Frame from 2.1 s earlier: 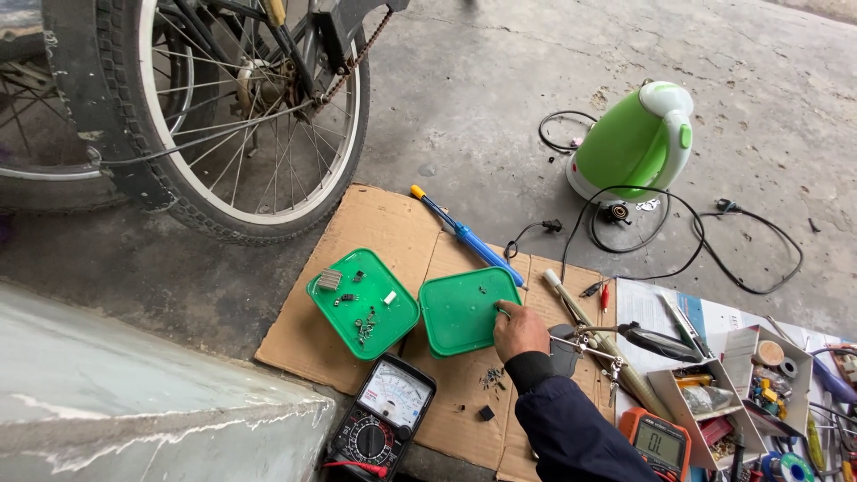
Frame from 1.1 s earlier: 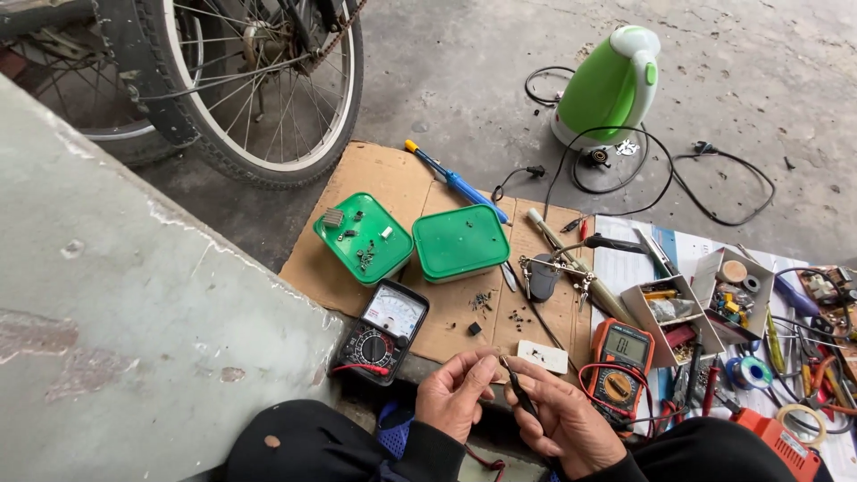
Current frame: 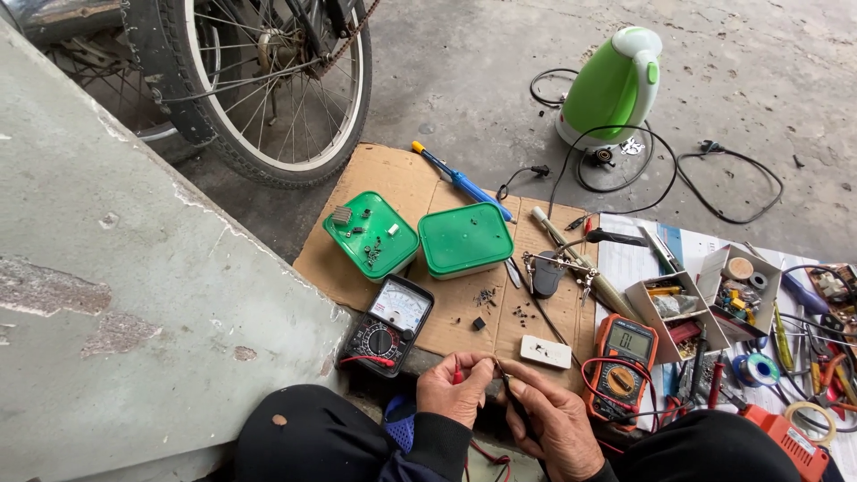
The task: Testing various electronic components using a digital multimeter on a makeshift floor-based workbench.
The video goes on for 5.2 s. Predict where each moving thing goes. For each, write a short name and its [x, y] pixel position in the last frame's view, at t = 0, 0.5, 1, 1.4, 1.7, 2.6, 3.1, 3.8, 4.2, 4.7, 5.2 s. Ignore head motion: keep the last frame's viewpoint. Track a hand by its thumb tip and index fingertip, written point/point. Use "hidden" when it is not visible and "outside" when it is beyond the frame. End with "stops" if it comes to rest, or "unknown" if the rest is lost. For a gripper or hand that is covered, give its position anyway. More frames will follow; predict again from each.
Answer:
red multimeter probe: [459, 379] [471, 407] [472, 398] [476, 403] [476, 403] [472, 404] [471, 405] [471, 403] [472, 403] [470, 402] [466, 389]
left hand: [487, 365]/[488, 361] [456, 351]/[483, 353] [473, 358]/[498, 359] [487, 369]/[494, 360] [488, 370]/[493, 360] [484, 373]/[488, 365] [484, 374]/[487, 364] [482, 373]/[485, 365] [482, 372]/[485, 366] [480, 372]/[483, 364] [491, 378]/[488, 367]
right hand: [519, 386]/[504, 362] [533, 379]/[518, 355] [535, 377]/[517, 354] [529, 379]/[511, 356] [529, 380]/[511, 358] [525, 386]/[509, 364] stops

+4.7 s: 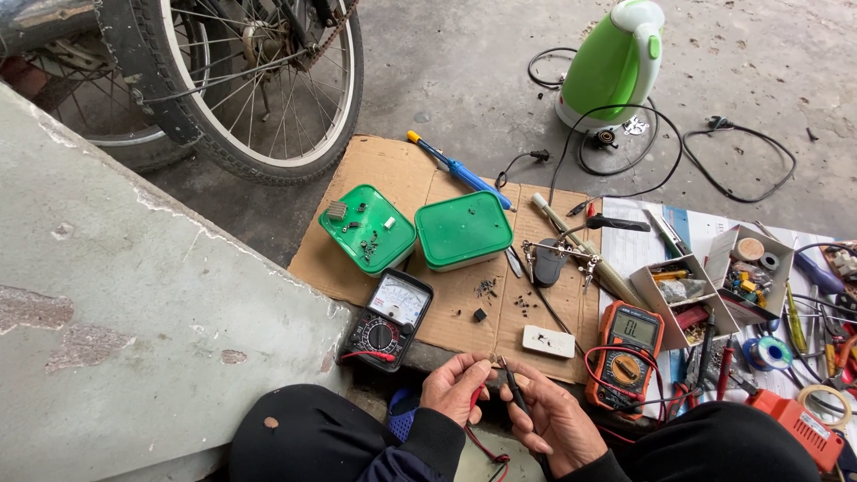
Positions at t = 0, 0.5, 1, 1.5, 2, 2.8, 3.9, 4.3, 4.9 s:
black multimeter probe: [517, 394] [520, 402] [522, 410] [518, 410] [517, 412] [523, 408] [521, 408] [552, 384] [557, 377]
red multimeter probe: [474, 398] [468, 385] [453, 379] [455, 380] [457, 379] hidden hidden hidden [483, 397]
small black electronic component: [495, 359] [499, 360] [491, 359] [493, 360] [492, 360] [495, 363] [494, 363] [548, 343] [561, 342]
left hand: [483, 367]/[486, 358] [494, 374]/[490, 362] [482, 366]/[480, 360] [483, 367]/[481, 362] [485, 368]/[483, 364] [482, 370]/[488, 357] [482, 375]/[491, 364] [475, 366]/[469, 353] [485, 372]/[483, 360]
right hand: [526, 380]/[505, 360] [524, 383]/[508, 364] [519, 382]/[508, 357] [517, 384]/[504, 364] [515, 385]/[502, 365] [523, 384]/[511, 363] [521, 385]/[510, 367] [556, 361]/[552, 343] [564, 357]/[564, 341]

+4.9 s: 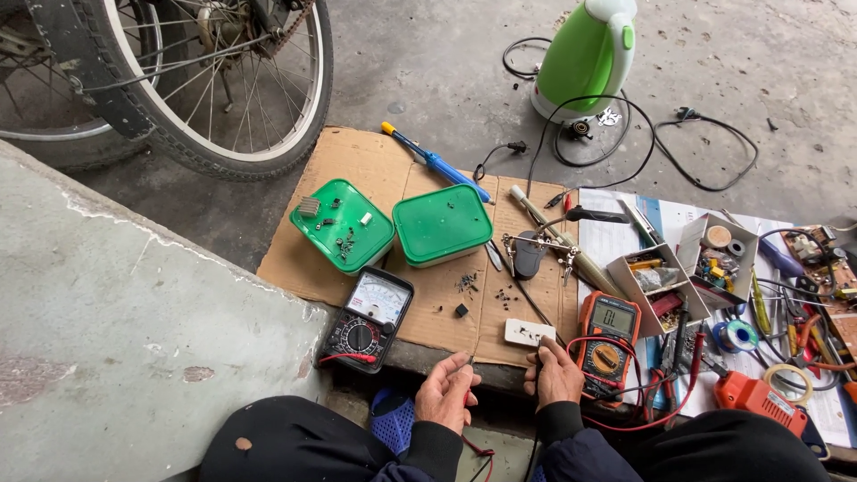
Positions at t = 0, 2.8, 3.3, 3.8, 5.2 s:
black multimeter probe: [538, 372] hidden hidden hidden [505, 403]
small black electronic component: hidden [459, 235] [475, 347] [474, 353] [476, 354]
left hand: [468, 372]/[465, 359] [465, 355]/[470, 352] [466, 356]/[469, 343] [467, 364]/[469, 351] [468, 363]/[474, 353]
right hand: [544, 352]/[544, 336] [466, 252]/[462, 236] [494, 377]/[482, 348] [495, 385]/[483, 356] [502, 376]/[484, 355]

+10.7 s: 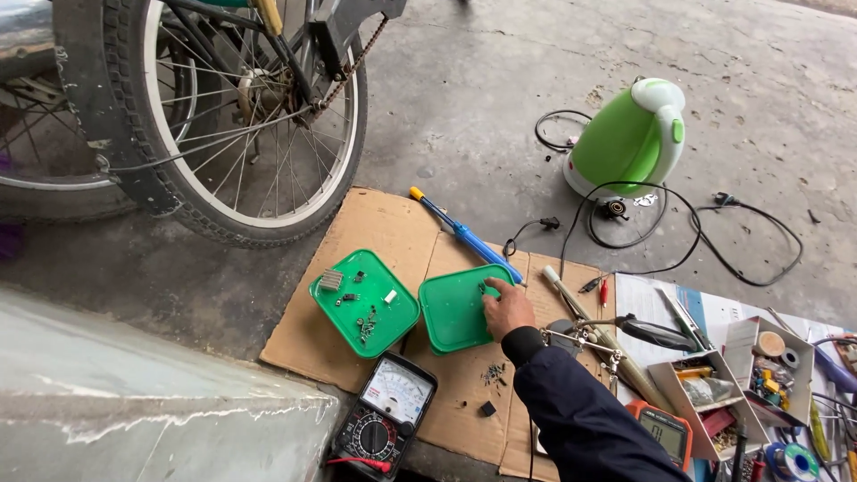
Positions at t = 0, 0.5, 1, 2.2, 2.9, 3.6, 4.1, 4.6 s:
small black electronic component: [482, 287] [479, 296] [495, 326] outside stops
right hand: [490, 300]/[487, 284] [488, 308]/[480, 300] [508, 343]/[496, 326] outside outside outside outside outside

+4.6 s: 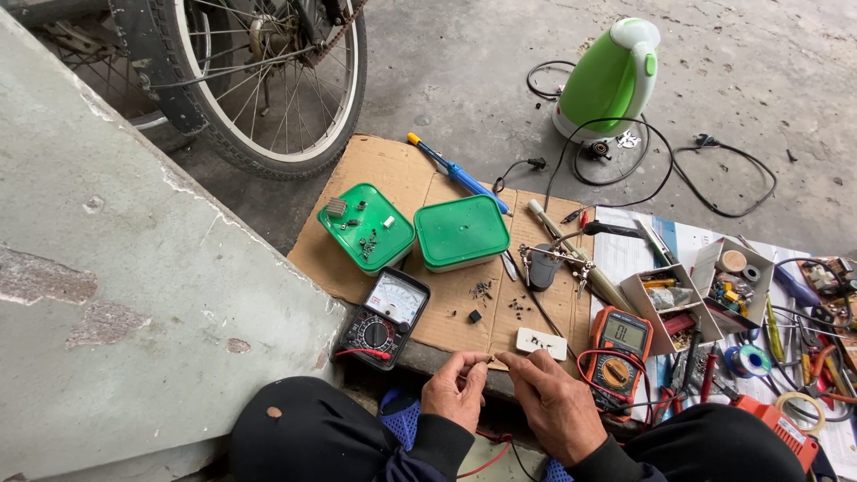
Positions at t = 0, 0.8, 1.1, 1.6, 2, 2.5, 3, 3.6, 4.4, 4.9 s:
red multimeter probe: hidden hidden [475, 398] [470, 395] [464, 387] [456, 377] [462, 380] [471, 399] [475, 411] [476, 412]
left hand: [481, 372]/[487, 363] [481, 366]/[484, 359] [481, 368]/[483, 360] [476, 362]/[478, 359] [483, 366]/[481, 359] [478, 365]/[481, 364] [485, 370]/[485, 369] [463, 355]/[496, 358] [487, 369]/[493, 369] [489, 374]/[494, 373]

